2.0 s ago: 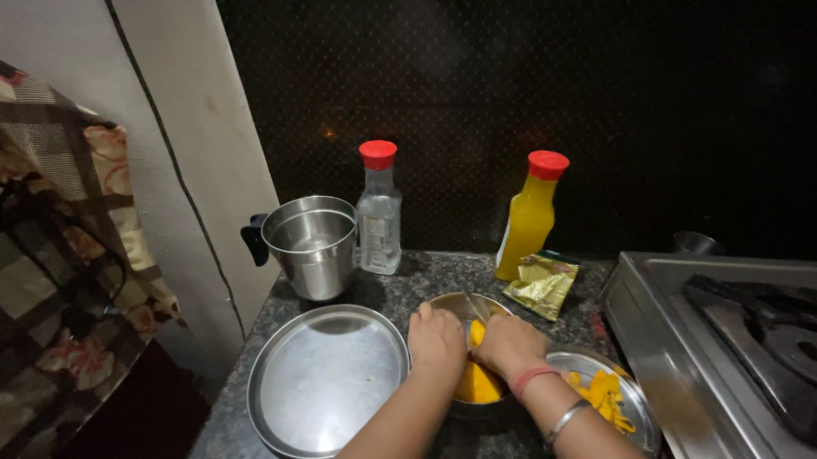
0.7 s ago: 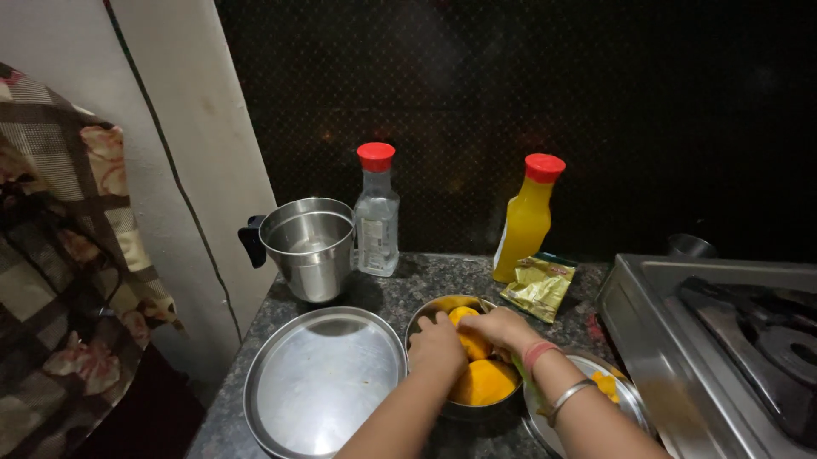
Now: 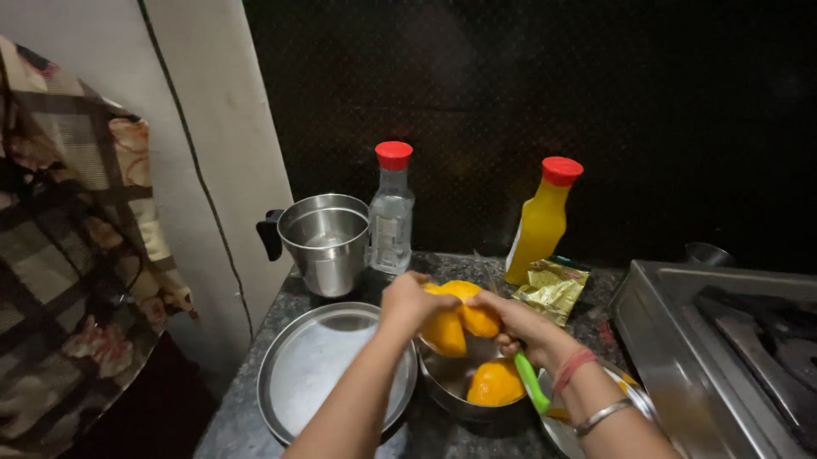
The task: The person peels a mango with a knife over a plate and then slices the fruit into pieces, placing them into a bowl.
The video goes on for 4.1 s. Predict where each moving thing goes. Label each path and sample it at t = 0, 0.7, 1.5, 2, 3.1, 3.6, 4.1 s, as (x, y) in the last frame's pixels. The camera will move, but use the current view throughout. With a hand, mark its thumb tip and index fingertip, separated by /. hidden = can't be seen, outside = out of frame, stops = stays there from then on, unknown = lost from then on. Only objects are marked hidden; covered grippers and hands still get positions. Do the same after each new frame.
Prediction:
peeled mango: (442, 330) (342, 353) (321, 348) stops
peeled mango: (472, 310) (372, 337) stops
peeled mango: (495, 385) (495, 385) (498, 368) (476, 346) (439, 319) (445, 326) (447, 328)
green-handled knife: (517, 354) (518, 337) (520, 319) (517, 327) (452, 319) (454, 336) (470, 345)
left hand: (453, 304)/(420, 282) (341, 321)/(319, 321) (509, 386)/(481, 353) (488, 370)/(476, 346) (421, 290)/(451, 300) (438, 291)/(456, 312) (434, 286)/(460, 308)
right hand: (473, 299)/(478, 319) (365, 333)/(393, 337) (496, 331)/(515, 338) (489, 323)/(498, 335) (463, 345)/(459, 307) (462, 358)/(462, 318) (473, 356)/(471, 324)

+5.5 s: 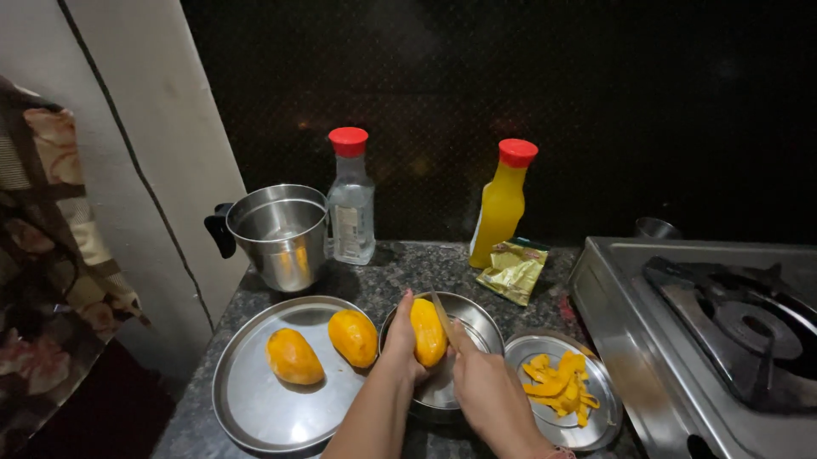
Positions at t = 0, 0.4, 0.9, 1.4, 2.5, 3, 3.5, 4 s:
green-handled knife: (454, 344) (447, 349) (459, 349) (451, 352) (431, 342) (453, 358) (434, 348) (428, 338)
right hand: (460, 357)/(458, 319) (456, 361)/(447, 329) (464, 356)/(459, 328) (461, 360)/(451, 334) (447, 378)/(433, 333) (447, 363)/(438, 326) (441, 377)/(435, 329) (439, 376)/(433, 318)

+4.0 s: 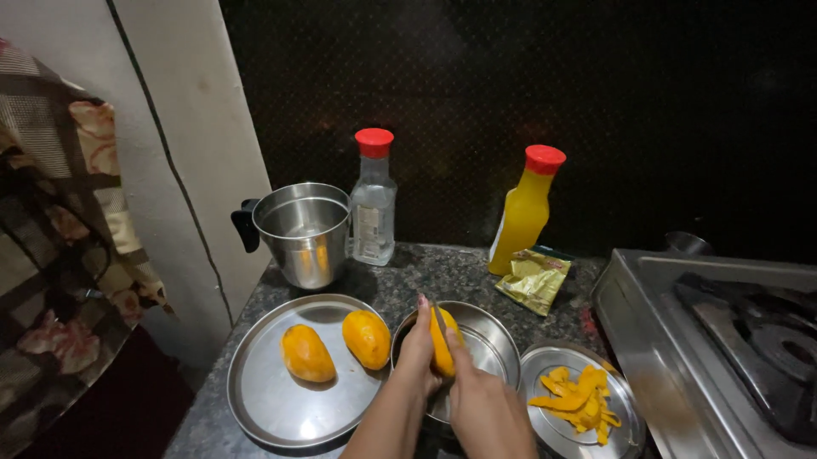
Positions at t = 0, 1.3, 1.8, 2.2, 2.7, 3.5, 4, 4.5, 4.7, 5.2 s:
green-handled knife: (449, 344) (485, 347) (468, 349) (488, 354) (469, 342) (477, 338) (496, 346) (485, 335) (478, 335) (508, 356)
left hand: (418, 299)/(449, 317) (440, 311)/(471, 337) (437, 322)/(464, 339) (438, 315)/(465, 322) (438, 323)/(467, 326) (440, 327)/(470, 330) (440, 320)/(470, 326) (440, 323)/(473, 324) (443, 327)/(471, 324) (442, 319)/(462, 329)
right hand: (459, 383)/(455, 324) (492, 359)/(485, 334) (484, 372)/(472, 337) (485, 361)/(483, 336) (482, 379)/(468, 330) (485, 375)/(476, 327) (497, 361)/(491, 318) (495, 367)/(488, 319) (490, 375)/(479, 324) (504, 372)/(510, 343)

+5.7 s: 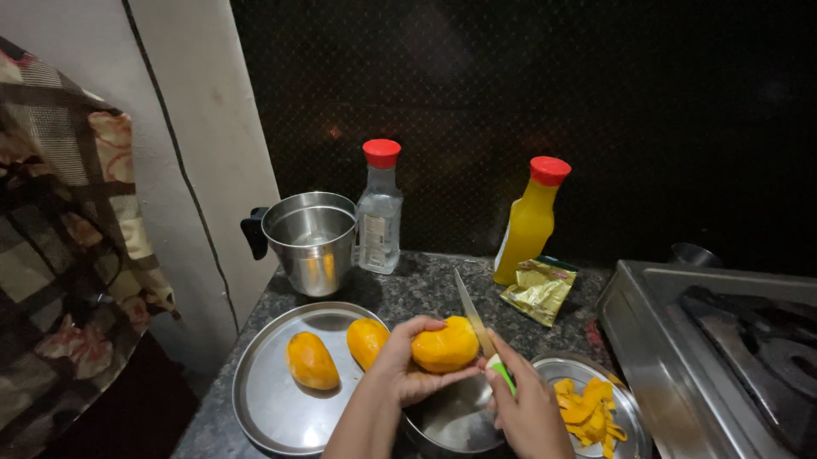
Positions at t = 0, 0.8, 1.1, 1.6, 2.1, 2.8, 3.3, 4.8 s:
green-handled knife: (492, 354) (475, 334) (489, 341) (494, 345) (479, 348) (454, 359) (425, 348) (487, 374)
left hand: (438, 322)/(464, 334) (436, 307)/(456, 316) (426, 311)/(457, 325) (431, 311)/(460, 314) (421, 306)/(455, 326) (412, 308)/(452, 331) (391, 311)/(434, 330) (439, 329)/(453, 336)
right hand: (484, 368)/(492, 333) (476, 350)/(476, 313) (489, 349)/(490, 336) (450, 351)/(490, 361) (429, 364)/(484, 363) (425, 364)/(463, 399) (433, 355)/(452, 399) (470, 347)/(484, 392)

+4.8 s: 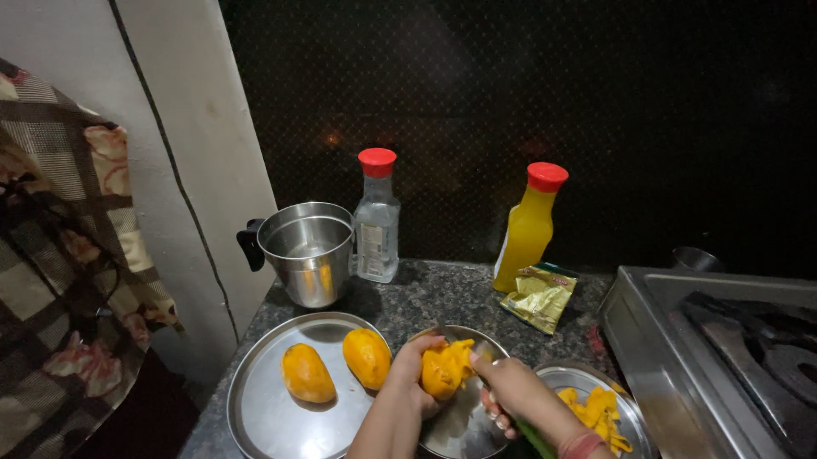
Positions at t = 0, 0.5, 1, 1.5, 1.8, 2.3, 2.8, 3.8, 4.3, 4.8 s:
peeled mango: (444, 368) (441, 367) (443, 369) (445, 367) (448, 361) (448, 359) (442, 359) (450, 355) (453, 342) (444, 349)
green-handled knife: (492, 382) (485, 357) (505, 358) (508, 357) (517, 353) (507, 362) (519, 359) (499, 352) (505, 338) (494, 359)
left hand: (442, 337)/(457, 343) (428, 335)/(454, 345) (424, 338)/(458, 348) (430, 341)/(460, 346) (432, 337)/(456, 340) (422, 328)/(456, 341) (416, 331)/(446, 340) (432, 328)/(459, 341) (423, 301)/(459, 331) (405, 315)/(437, 322)
right hand: (473, 355)/(489, 400) (472, 358)/(507, 382) (485, 350)/(529, 378) (486, 351)/(540, 387) (488, 351)/(541, 379) (485, 351)/(549, 386) (486, 348)/(544, 375) (474, 320)/(494, 343) (477, 325)/(479, 348) (494, 340)/(485, 367)

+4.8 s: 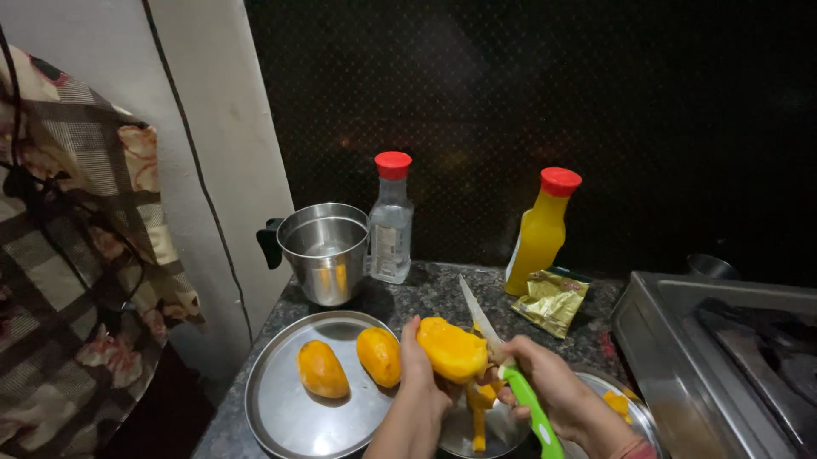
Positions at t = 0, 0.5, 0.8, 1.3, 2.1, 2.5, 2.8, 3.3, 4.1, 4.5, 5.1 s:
peeled mango: (453, 349) (454, 360) (465, 360) (466, 356) (455, 360) stops
green-handled knife: (503, 361) (500, 356) (505, 363) (500, 363) (486, 365) (489, 374) (489, 372) (487, 376) (474, 376) stops
left hand: (414, 315)/(446, 323) (436, 324)/(465, 327) (443, 319)/(467, 324) (423, 321)/(465, 321) (434, 327)/(454, 319) (434, 333)/(459, 333) (435, 334)/(465, 334) (455, 334)/(469, 343) (448, 356)/(461, 361) (442, 342)/(458, 345) (440, 344)/(461, 344)
right hand: (504, 342)/(494, 369) (500, 348)/(497, 369) (463, 391)/(507, 384) (459, 387)/(495, 389) (457, 388)/(485, 405) (455, 383)/(490, 411) (457, 384)/(493, 411) (457, 392)/(502, 412) (456, 389)/(491, 418) stops

